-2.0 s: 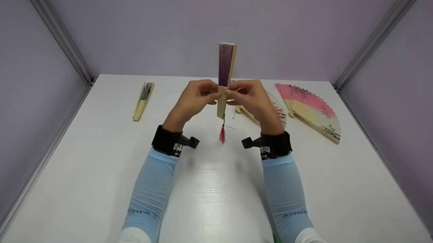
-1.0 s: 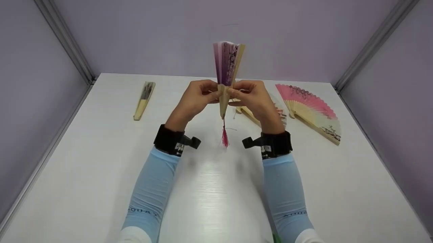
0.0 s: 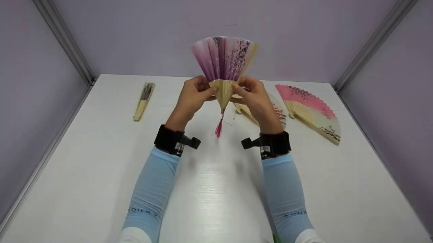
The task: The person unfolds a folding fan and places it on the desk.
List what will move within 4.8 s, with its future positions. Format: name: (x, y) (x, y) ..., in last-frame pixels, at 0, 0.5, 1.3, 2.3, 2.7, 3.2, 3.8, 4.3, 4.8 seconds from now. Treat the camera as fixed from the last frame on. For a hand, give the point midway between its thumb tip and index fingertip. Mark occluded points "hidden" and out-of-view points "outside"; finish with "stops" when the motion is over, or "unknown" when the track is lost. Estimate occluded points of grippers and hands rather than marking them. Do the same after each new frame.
purple folding fan with pink tassel: (223, 70) (223, 66) (219, 58) (216, 51) (212, 52) (174, 55) (189, 89) (194, 101) (193, 99)
left hand: (218, 86) (215, 82) (206, 76) (206, 77) (200, 74) (163, 67) (174, 92) (181, 103) (180, 103)
right hand: (233, 85) (235, 82) (240, 79) (244, 78) (243, 78) (231, 90) (219, 121) (221, 132) (208, 128)

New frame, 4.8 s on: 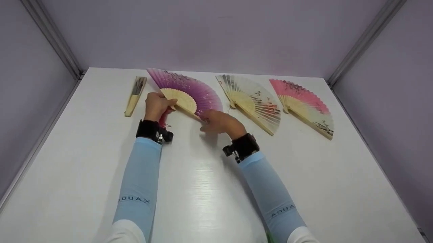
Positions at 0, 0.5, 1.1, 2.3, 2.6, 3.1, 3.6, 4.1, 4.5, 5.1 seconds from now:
left hand: (173, 98) (173, 95) (178, 100) (180, 103) stops
right hand: (202, 123) (197, 130) (199, 136) (198, 132) (198, 131) (199, 129) (199, 128) (199, 126) (197, 122) (160, 105)

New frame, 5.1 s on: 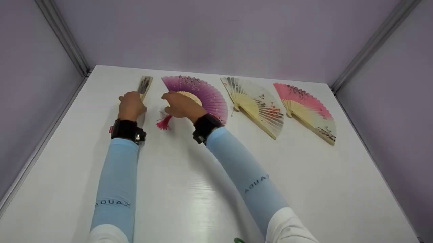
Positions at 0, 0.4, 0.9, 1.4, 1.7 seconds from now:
white folding fan with butterflies and blossoms: (142, 93) (148, 102) (147, 111) (150, 103) hidden
left hand: (143, 103) (141, 111) (148, 129) (153, 118) unknown
right hand: (165, 105) (148, 115) (151, 128) (153, 114) unknown

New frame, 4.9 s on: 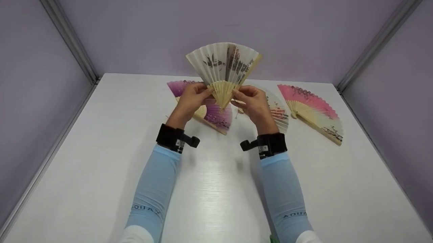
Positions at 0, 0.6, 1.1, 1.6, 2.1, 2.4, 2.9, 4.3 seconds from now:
white folding fan with butterflies and blossoms: (224, 72) (224, 71) (224, 69) (223, 67) (223, 63) (222, 60) (222, 59) hidden
left hand: (216, 88) (214, 86) (212, 86) (210, 85) (206, 81) (202, 82) (217, 84) unknown
right hand: (234, 90) (238, 89) (239, 89) (240, 88) stops

